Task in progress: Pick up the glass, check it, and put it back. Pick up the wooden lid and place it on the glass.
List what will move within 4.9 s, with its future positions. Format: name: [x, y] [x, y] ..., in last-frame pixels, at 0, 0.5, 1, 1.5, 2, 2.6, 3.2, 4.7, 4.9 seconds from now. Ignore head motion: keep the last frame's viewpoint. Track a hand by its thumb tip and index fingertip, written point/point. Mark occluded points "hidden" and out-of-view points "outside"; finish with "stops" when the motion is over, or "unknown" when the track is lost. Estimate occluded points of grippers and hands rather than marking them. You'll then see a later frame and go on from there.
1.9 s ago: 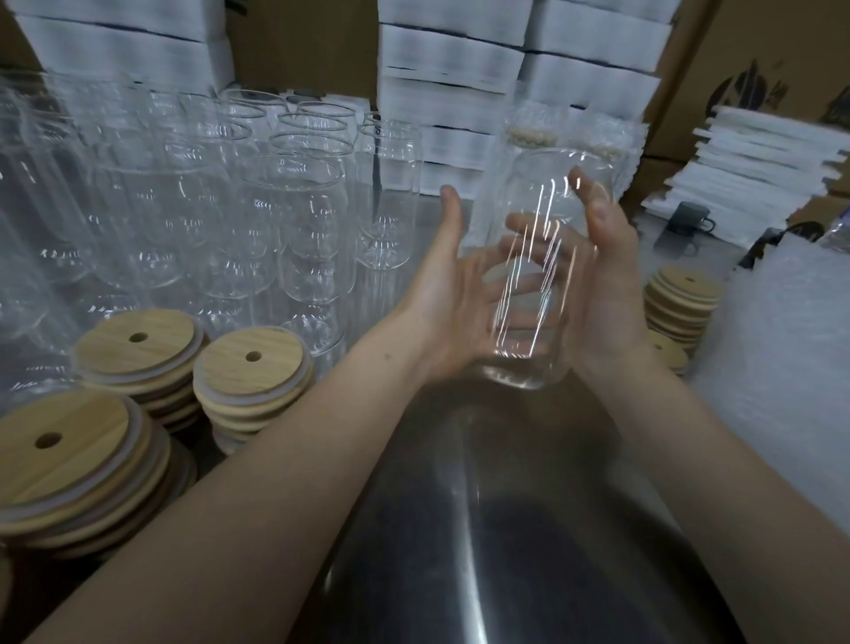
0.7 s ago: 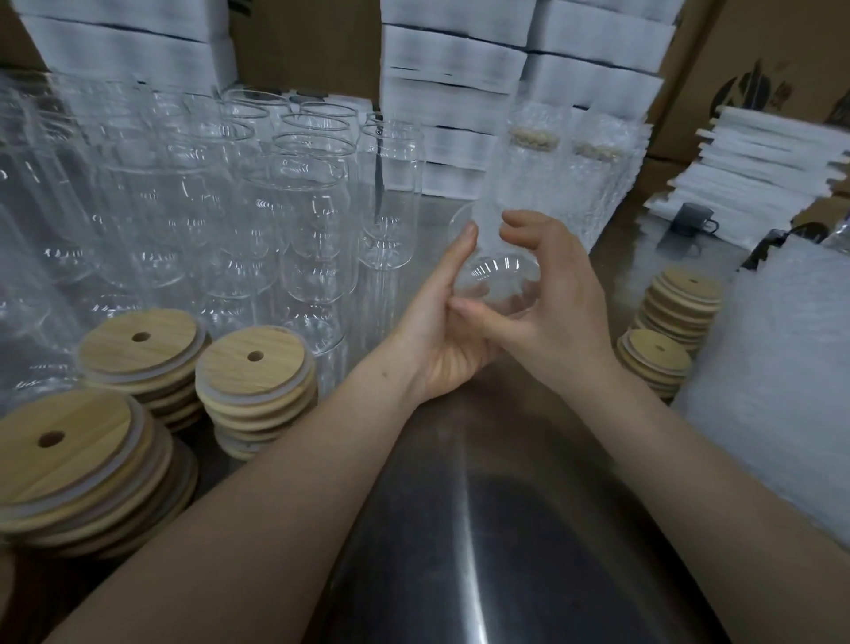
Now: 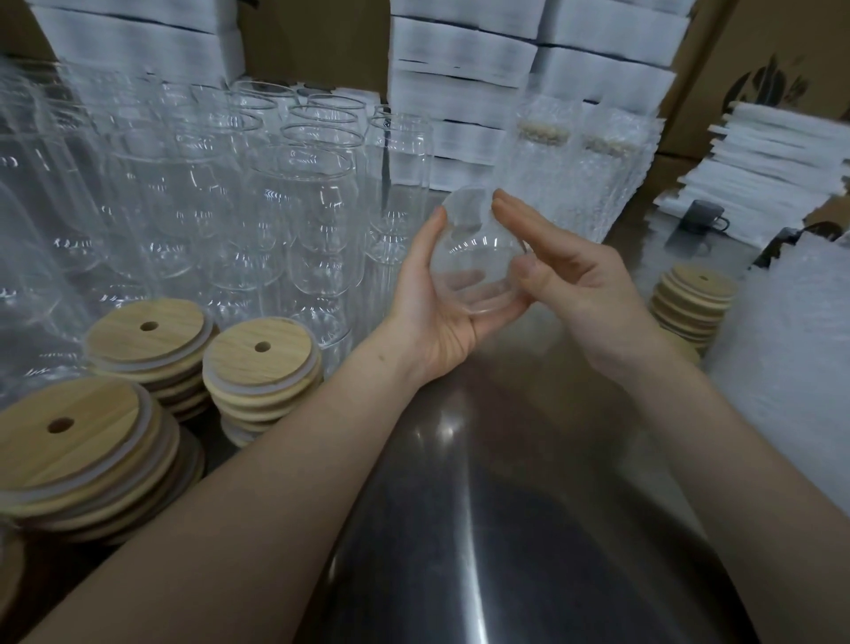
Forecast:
clear drinking glass: [475, 255] [477, 254] [495, 262] [489, 261] [488, 248] [469, 238] [450, 236] stops
round wooden lid: [681, 348] [681, 348] [681, 348] [681, 348] [681, 348] [656, 352] [640, 355] [554, 273] [556, 274]
left hand: [453, 208]/[502, 269] [447, 212]/[513, 261] [468, 215]/[530, 242] [457, 218]/[521, 246] [474, 216]/[496, 254] [512, 281]/[443, 226] [484, 286]/[410, 221] [552, 346]/[548, 252] [551, 347]/[564, 256]
right hand: [505, 264]/[505, 198] [462, 310]/[495, 217] [483, 252]/[517, 227] [524, 234]/[509, 218] [550, 235]/[529, 199] [579, 313]/[612, 312] [628, 337]/[633, 335] [554, 244]/[507, 244] [552, 243]/[518, 254]

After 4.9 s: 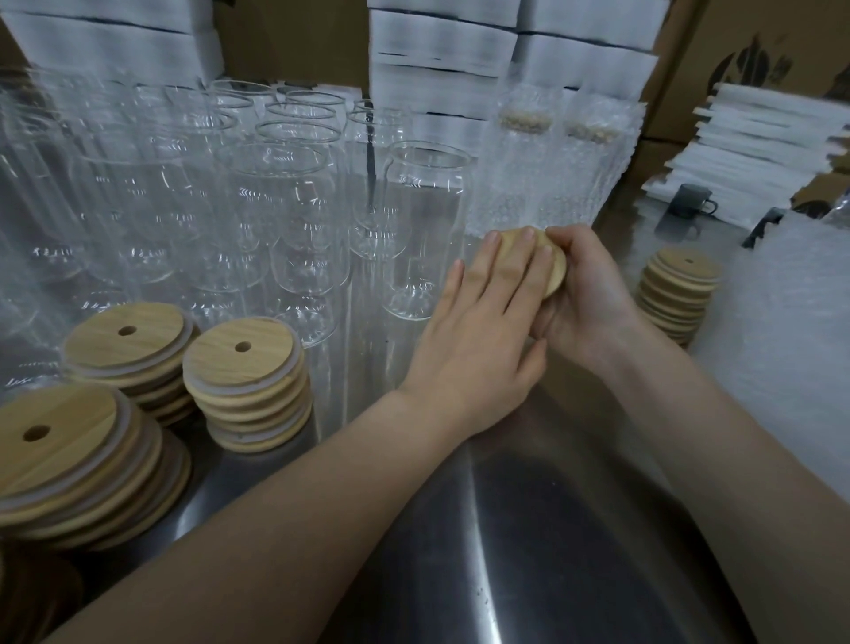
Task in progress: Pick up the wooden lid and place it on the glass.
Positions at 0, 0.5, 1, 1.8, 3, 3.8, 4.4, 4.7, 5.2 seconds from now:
clear drinking glass: [424, 232] [424, 232] [424, 232] [424, 232] [424, 232] [424, 232] [424, 232] [431, 230] [485, 234]
round wooden lid: [537, 262] [538, 260] [532, 257] [537, 260] [492, 290] [524, 252] [501, 260] [544, 220] [560, 180]
left hand: [537, 335]/[547, 243] [516, 334]/[518, 224] [518, 337]/[490, 223] [540, 308]/[527, 238] [517, 266]/[504, 260] [476, 283]/[456, 212] [463, 278]/[366, 216] [463, 279]/[380, 220] [469, 298]/[424, 201]
right hand: [535, 231]/[501, 243] [536, 224]/[507, 236] [548, 216]/[506, 234] [524, 210]/[497, 247] [497, 250]/[457, 288] [540, 213]/[498, 242] [529, 224]/[471, 251] [584, 206]/[518, 210] [567, 186]/[571, 140]

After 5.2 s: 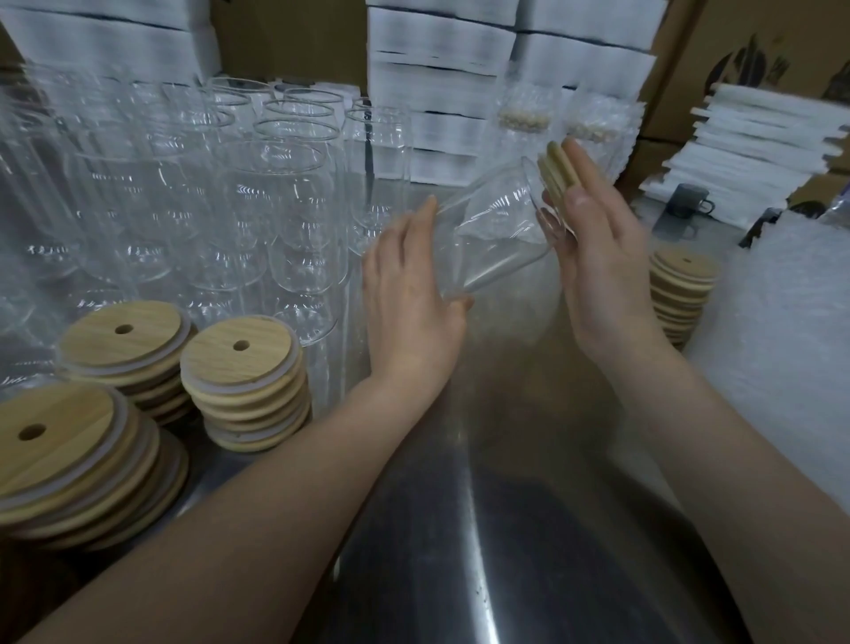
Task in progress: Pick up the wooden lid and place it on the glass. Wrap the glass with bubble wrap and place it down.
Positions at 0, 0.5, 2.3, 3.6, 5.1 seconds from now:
clear drinking glass: [483, 232] [481, 232] hidden [413, 229] [413, 229]
round wooden lid: [559, 179] [547, 180] hidden [423, 149] [423, 149]
right hand: [566, 186]/[569, 139] [545, 207]/[549, 150] unknown

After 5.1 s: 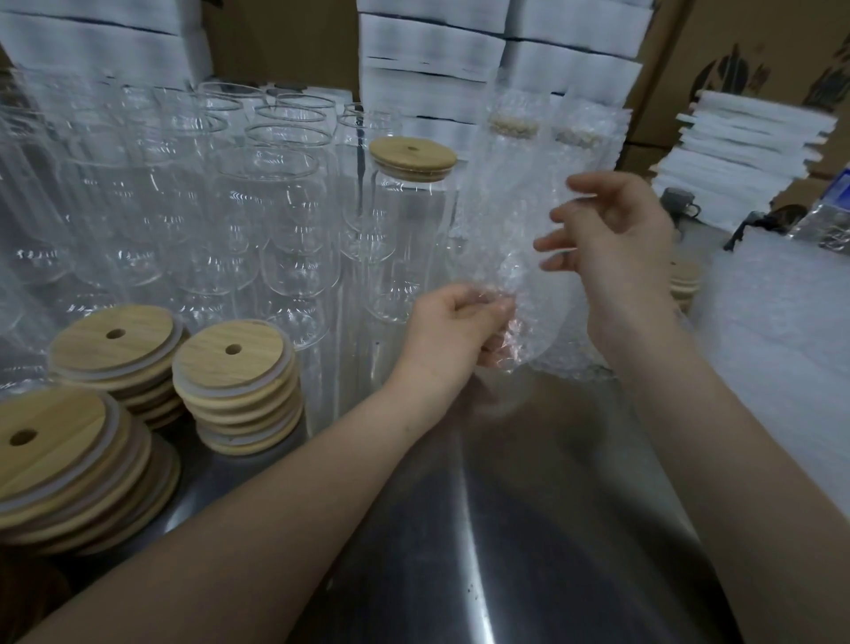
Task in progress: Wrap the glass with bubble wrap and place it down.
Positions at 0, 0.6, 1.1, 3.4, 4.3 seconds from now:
clear drinking glass: [404, 239] [404, 239] [404, 239] [578, 220] [561, 213]
round wooden lid: [413, 155] [413, 155] [413, 155] [665, 118] [629, 137]
bubble wrap bag: [511, 279] [484, 274] [483, 282] [500, 284] [498, 274]
left hand: [511, 306]/[511, 307] [513, 316]/[513, 294] [487, 292]/[484, 289] [465, 275]/[470, 299] [522, 310]/[471, 233]
right hand: [571, 209]/[574, 180] [483, 293]/[467, 280] [539, 260]/[495, 245] [598, 165]/[663, 118] [563, 178]/[629, 131]

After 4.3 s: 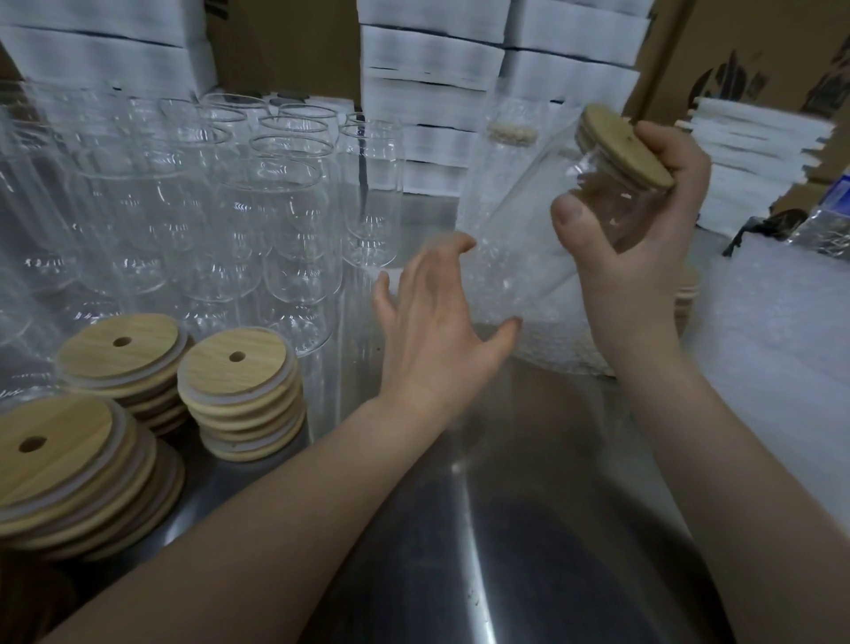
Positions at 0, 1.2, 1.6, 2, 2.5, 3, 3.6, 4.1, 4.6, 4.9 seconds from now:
clear drinking glass: [558, 223] [535, 230] [516, 244] [495, 262] [491, 275] [482, 276] [484, 282] [485, 289] stops
round wooden lid: [626, 147] [583, 137] [548, 159] [510, 184] [509, 193] [497, 188] [505, 197] [510, 203] [503, 204] [501, 202]
bubble wrap bag: [498, 281] [498, 275] [493, 276] [485, 282] [484, 287] [486, 264] [492, 253] [486, 267] [484, 275] [483, 280]
left hand: [521, 317]/[471, 241] [540, 313]/[470, 249] [530, 322]/[468, 260] [516, 304]/[463, 239] [503, 319]/[463, 243] [503, 338]/[465, 252] [487, 275]/[463, 227] [480, 179]/[465, 175] [450, 178]/[413, 184] [441, 191]/[435, 163]
right hand: [561, 188]/[626, 141] [523, 197]/[604, 112] [500, 216]/[571, 124] [469, 240]/[536, 136] [475, 233]/[539, 140] [562, 198]/[567, 169] [586, 226]/[574, 163] [553, 186]/[554, 177] [560, 185]/[568, 205] [554, 212]/[572, 210]

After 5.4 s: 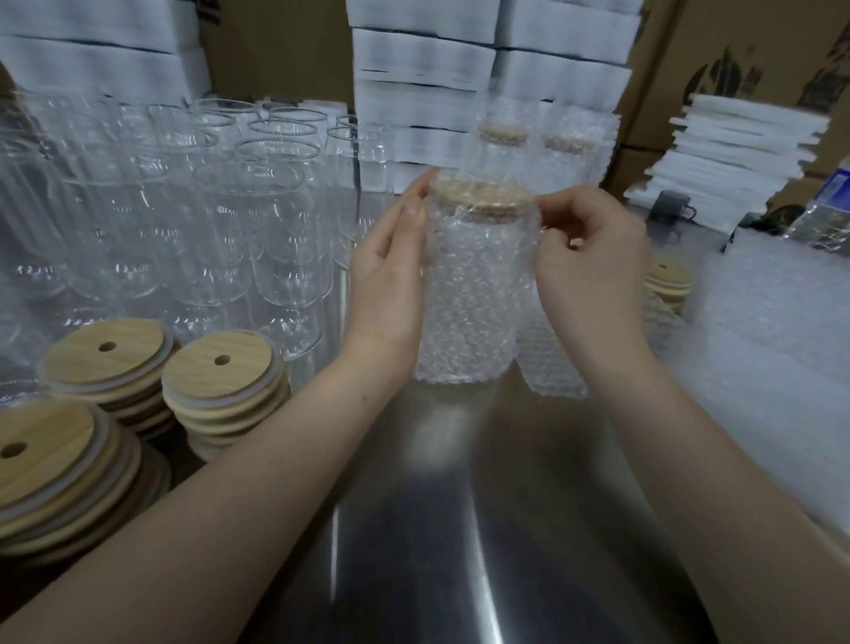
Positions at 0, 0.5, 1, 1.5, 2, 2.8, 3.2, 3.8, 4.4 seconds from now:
clear drinking glass: [473, 285] [498, 282] [481, 289] [473, 275] [463, 287] [462, 284] [476, 276] [479, 233] [428, 193]
round wooden lid: [482, 197] [510, 197] [500, 201] [476, 196] [481, 197] [470, 198] [480, 184] [502, 163] [448, 121]
bubble wrap bag: [473, 279] [498, 282] [481, 293] [473, 279] [463, 278] [462, 278] [475, 273] [477, 233] [425, 196]
left hand: [422, 206]/[442, 177] [455, 241]/[459, 198] [516, 279]/[436, 178] [531, 251]/[439, 170] [435, 190]/[425, 167] [416, 220]/[413, 215] [444, 277]/[444, 213] [450, 313]/[461, 309] [501, 359]/[474, 363]
right hand: [555, 237]/[523, 213] [469, 194]/[497, 198] [478, 242]/[466, 200] [476, 236]/[492, 153] [519, 224]/[500, 153] [512, 202]/[504, 240] [424, 187]/[497, 184] [459, 162]/[487, 181] [415, 122]/[476, 115]

